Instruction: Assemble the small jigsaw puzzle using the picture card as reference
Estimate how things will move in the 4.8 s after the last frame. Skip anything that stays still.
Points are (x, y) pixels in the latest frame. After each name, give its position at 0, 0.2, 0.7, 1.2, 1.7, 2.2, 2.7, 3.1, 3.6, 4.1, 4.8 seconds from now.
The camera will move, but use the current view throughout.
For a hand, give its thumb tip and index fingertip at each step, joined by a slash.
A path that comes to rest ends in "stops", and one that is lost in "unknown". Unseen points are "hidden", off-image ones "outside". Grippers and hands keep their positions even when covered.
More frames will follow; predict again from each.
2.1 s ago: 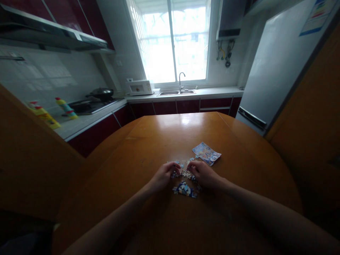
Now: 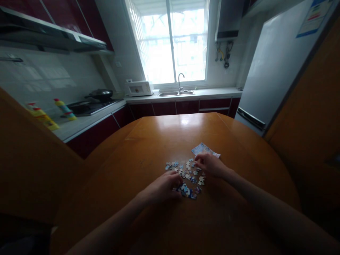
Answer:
left hand: (181, 196)/(181, 188) (181, 194)/(180, 190) (180, 183)/(183, 186) (184, 176)/(184, 174) (183, 180)/(185, 179) (183, 186)/(182, 187) (183, 180)/(189, 180) (182, 174)/(184, 176) (181, 177)/(183, 165) (174, 164)/(174, 157) (201, 163)/(204, 159)
right hand: (196, 165)/(195, 164) (190, 194)/(189, 185) (192, 187)/(192, 189) (187, 171)/(186, 168) (196, 184)/(195, 182) (196, 186)/(193, 187) (200, 173)/(200, 172) (204, 184)/(204, 186) (202, 168)/(199, 171) (200, 156)/(196, 150) (212, 147)/(211, 142)

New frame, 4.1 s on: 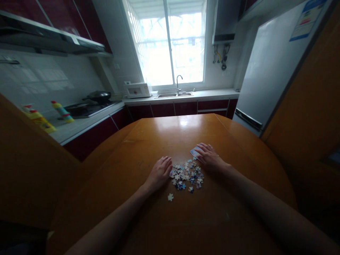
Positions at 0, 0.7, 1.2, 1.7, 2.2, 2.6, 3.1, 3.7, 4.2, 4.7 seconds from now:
picture card: (202, 153) (209, 150) (211, 150) (211, 150) (211, 150) (211, 150) (210, 149) (185, 160) (166, 154) (126, 154)
pile of jigsaw pieces: (186, 175) (190, 180) (188, 178) (176, 180) (166, 170) (162, 168) (141, 161) stops
left hand: (172, 165)/(173, 159) (200, 164)/(202, 160) (187, 199)/(183, 168) (188, 194)/(184, 165) (174, 189)/(176, 168) (174, 165)/(177, 157) (152, 154)/(154, 148) (180, 165)/(180, 154) (160, 152)/(164, 147) (130, 149)/(131, 146)
right hand: (198, 157)/(194, 151) (210, 148)/(209, 143) (191, 162)/(188, 159) (178, 165)/(175, 163) (174, 154)/(169, 152) (190, 149)/(185, 149) (202, 155)/(198, 149) (182, 177)/(180, 168) (182, 184)/(175, 182) (185, 170)/(182, 170)

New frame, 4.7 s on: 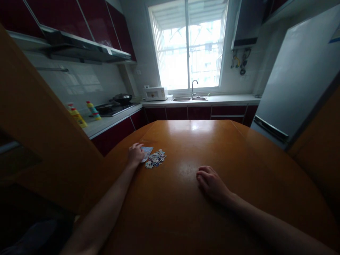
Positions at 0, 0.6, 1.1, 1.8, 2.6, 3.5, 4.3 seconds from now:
picture card: (143, 154) (142, 155) (142, 155) (142, 155) (142, 155) (201, 166) (232, 163)
pile of jigsaw pieces: (156, 159) (156, 159) (155, 159) (182, 173) (209, 195) (205, 192) (205, 192)
left hand: (146, 149)/(147, 146) (183, 160)/(184, 155) (165, 154)/(164, 149) (161, 158)/(160, 154) (218, 194)/(222, 183) (190, 160)/(193, 156) (197, 170)/(200, 169)
right hand: (199, 177)/(196, 176) (211, 168)/(211, 160) (211, 169)/(211, 161) (211, 168)/(211, 160) (215, 163)/(211, 160) (212, 166)/(209, 160) (232, 162)/(226, 155)

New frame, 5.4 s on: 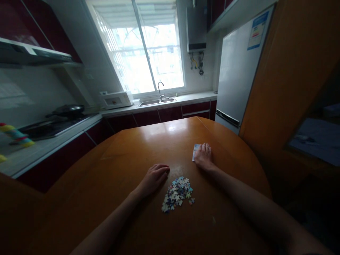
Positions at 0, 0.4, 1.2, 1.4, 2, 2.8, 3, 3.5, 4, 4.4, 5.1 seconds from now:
picture card: (201, 153) (201, 153) (205, 153) (204, 153) (205, 152) (201, 169) stops
pile of jigsaw pieces: (178, 193) (178, 193) (178, 193) (178, 193) (181, 195) (183, 201) (184, 211) (180, 214) (176, 213) stops
light blue jigsaw piece: hidden hidden hidden hidden hidden hidden hidden hidden (173, 196) (169, 190) (169, 189)
left hand: (167, 173)/(171, 170) (167, 174)/(171, 171) (167, 174)/(171, 171) (167, 174)/(171, 171) (182, 192)/(188, 180) (192, 210)/(196, 189) (191, 226)/(198, 201) (178, 215)/(179, 200) (170, 202)/(173, 201) (166, 194)/(171, 192) (162, 190)/(165, 194)
right hand: (196, 152)/(202, 145) (191, 155)/(196, 147) (208, 162)/(200, 154) (204, 154)/(198, 148) (205, 146)/(202, 142) (198, 158)/(194, 155) (183, 175)/(176, 175) (180, 187)/(176, 191) (181, 194)/(178, 197) (182, 190)/(174, 195) (183, 192)/(172, 198)

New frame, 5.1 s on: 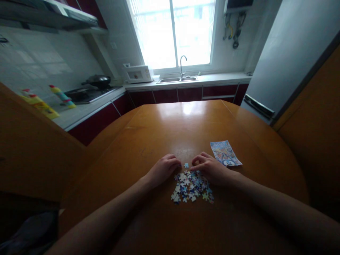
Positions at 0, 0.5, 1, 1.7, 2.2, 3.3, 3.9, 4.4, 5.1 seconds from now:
left hand: (180, 165)/(182, 168) (182, 173)/(183, 173) (184, 177)/(185, 179) (185, 182)/(185, 180) (179, 169)/(179, 171) (169, 168)/(169, 169) (169, 179)/(169, 181) (179, 173)/(178, 177) (182, 176)/(190, 174)
right hand: (200, 171)/(188, 173) (197, 167)/(196, 171) (198, 170)/(197, 175) (198, 166)/(196, 169) (198, 165)/(196, 168) (198, 165)/(196, 168) (198, 165)/(196, 168) (199, 165)/(197, 168) (202, 176)/(198, 179)

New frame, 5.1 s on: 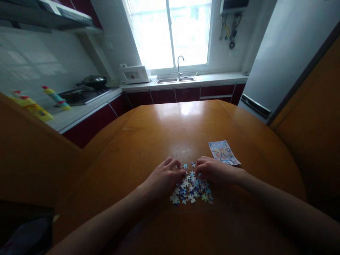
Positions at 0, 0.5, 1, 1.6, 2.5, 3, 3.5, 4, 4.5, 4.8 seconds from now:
left hand: (181, 177)/(189, 175) (183, 174)/(184, 175) (182, 173)/(187, 168) (174, 159)/(175, 160) (180, 182)/(180, 183) (185, 195)/(189, 193) (184, 187)/(189, 183) (182, 184)/(184, 186) (179, 184)/(185, 181) (182, 188)/(192, 179)
right hand: (201, 177)/(197, 180) (204, 172)/(205, 174) (207, 164)/(204, 169) (204, 174)/(205, 176) (211, 175)/(210, 181) (204, 187)/(203, 186) (221, 191)/(218, 187) (208, 177)/(209, 180) (201, 181)/(192, 186) (201, 180)/(187, 180)

